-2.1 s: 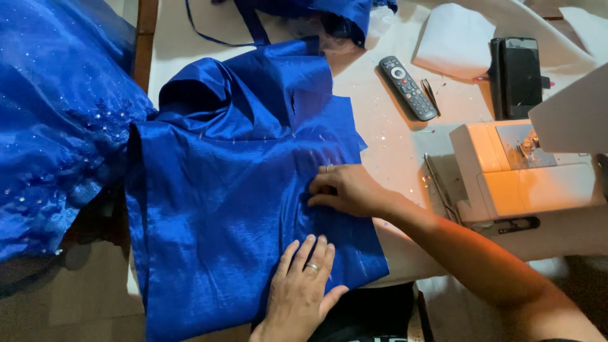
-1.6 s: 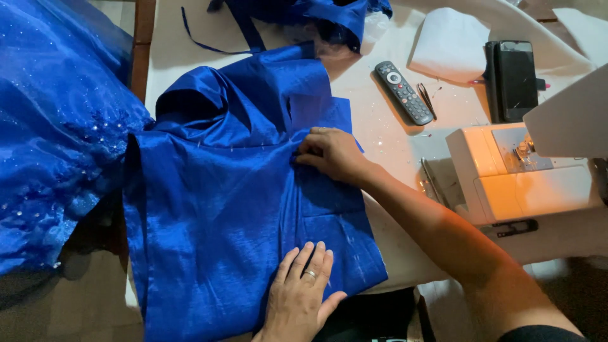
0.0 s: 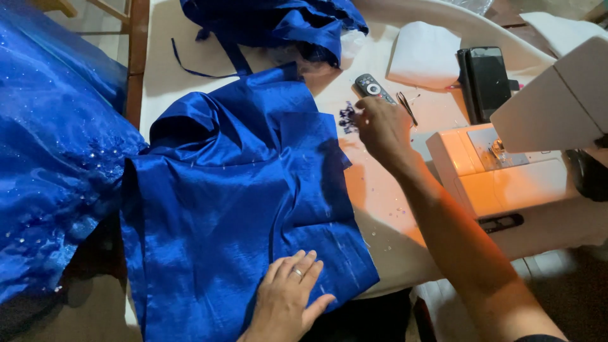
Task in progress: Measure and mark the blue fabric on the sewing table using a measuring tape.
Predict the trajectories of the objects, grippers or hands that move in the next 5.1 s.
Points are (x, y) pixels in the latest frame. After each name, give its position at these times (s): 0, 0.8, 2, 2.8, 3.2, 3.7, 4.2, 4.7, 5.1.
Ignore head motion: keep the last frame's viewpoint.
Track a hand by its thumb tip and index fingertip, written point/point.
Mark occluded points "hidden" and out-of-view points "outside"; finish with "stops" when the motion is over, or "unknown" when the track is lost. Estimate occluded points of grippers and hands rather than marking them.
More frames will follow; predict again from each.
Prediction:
yellow measuring tape: hidden hidden (429, 306) (361, 202) (373, 184) (370, 183) (377, 201) (374, 192) (372, 189)
small blue floral lace applique: (349, 117) (367, 119) stops
left hand: (332, 296)/(321, 263) (289, 208)/(279, 182) (333, 335)/(350, 341) (320, 168)/(316, 166) (287, 144)/(287, 145) (292, 179)/(289, 167) (330, 211)/(307, 174) (329, 213)/(299, 178) (328, 211)/(302, 183)
right hand: (358, 114)/(358, 109) (326, 201)/(334, 174) (484, 314)/outside (332, 167)/(327, 165) (322, 164)/(330, 147) (316, 154)/(320, 163) (316, 156)/(310, 150) (311, 171)/(313, 168) (318, 164)/(319, 159)

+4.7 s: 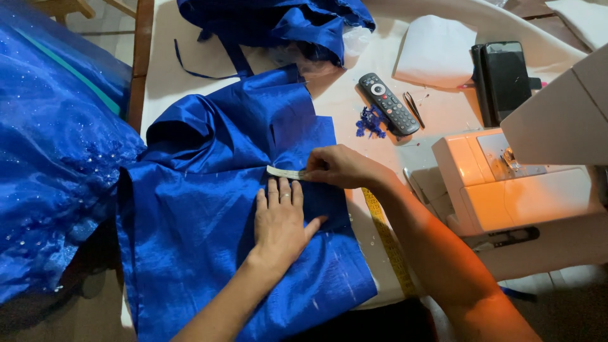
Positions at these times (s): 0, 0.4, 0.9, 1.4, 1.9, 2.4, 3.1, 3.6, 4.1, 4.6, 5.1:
yellow measuring tape: (371, 200) (370, 197) (369, 195) (370, 196) (370, 194) (366, 196) (370, 216) (373, 220) (367, 211) stops
left hand: (326, 220)/(296, 183) (325, 218)/(297, 190) (333, 216)/(310, 183) (338, 217)/(314, 183) (340, 215)/(315, 184) (349, 213)/(314, 183) stops
right hand: (307, 177)/(309, 173) (315, 169)/(317, 164) (323, 167)/(321, 163) (319, 171)/(318, 165) (322, 169)/(327, 159) (302, 165)/(295, 158) (277, 181)/(273, 176) (279, 182)/(275, 171) (273, 178)/(277, 178) (272, 184)/(279, 185) (271, 187)/(276, 187)

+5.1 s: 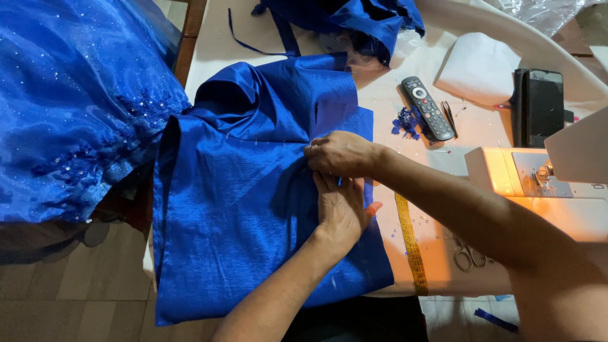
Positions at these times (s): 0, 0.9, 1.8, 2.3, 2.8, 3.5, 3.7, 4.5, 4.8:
yellow measuring tape: (402, 203) (401, 191) (411, 214) (409, 211) (409, 211) (407, 204) stops
left hand: (378, 204)/(353, 169) (320, 164)/(317, 159) (356, 219)/(350, 206) (382, 241)/(354, 201) (383, 241)/(353, 201) (375, 234)/(343, 195) (352, 230)/(311, 207) (386, 232)/(352, 194) (387, 231)/(352, 193)
right hand: (310, 164)/(315, 165) (355, 166)/(356, 161) (363, 192)/(364, 190) (359, 188)/(364, 189) (357, 188)/(361, 188) (356, 177)/(358, 177) (356, 178)/(359, 176) (354, 184)/(357, 181) (354, 185)/(356, 182)

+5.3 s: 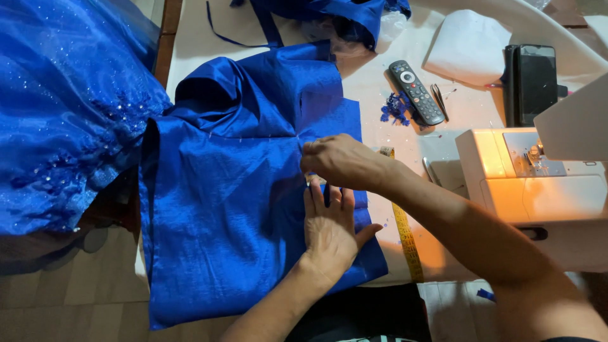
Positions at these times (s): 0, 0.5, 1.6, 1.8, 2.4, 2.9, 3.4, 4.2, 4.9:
yellow measuring tape: (399, 211) (396, 210) (396, 185) (397, 189) (405, 216) (409, 226) (407, 221) (406, 219) (399, 198)
small white tailor's chalk: hidden hidden (330, 143) (350, 148) hidden hidden hidden hidden hidden
left hand: (380, 229)/(344, 184) (384, 226)/(346, 189) (361, 208)/(344, 185) (321, 176)/(319, 166) (321, 195)/(322, 192) (342, 225)/(343, 212) (383, 257)/(348, 213) (387, 257)/(350, 213) (393, 269)/(357, 213)
right hand: (309, 169)/(312, 171) (300, 178)/(310, 182) (333, 150)/(323, 137) (349, 140)/(344, 141) (348, 193)/(362, 194) (343, 201)/(366, 203) (349, 197)/(370, 199) (349, 197)/(368, 198) (357, 158)/(346, 155)

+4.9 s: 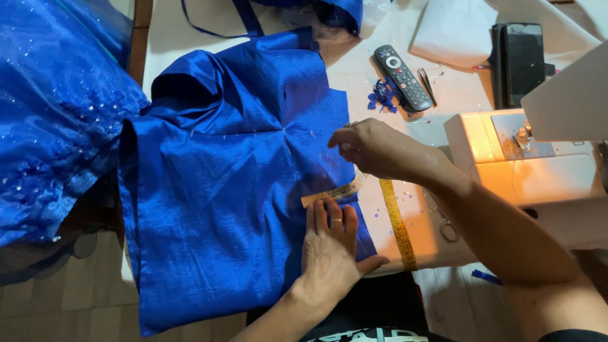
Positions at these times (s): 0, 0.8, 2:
yellow measuring tape: (388, 190) (390, 208) (391, 213)
left hand: (385, 262)/(346, 207) (389, 270)/(347, 205) (396, 269)/(349, 200)
right hand: (343, 151)/(331, 149) (306, 194)/(303, 193) (299, 206)/(310, 203)

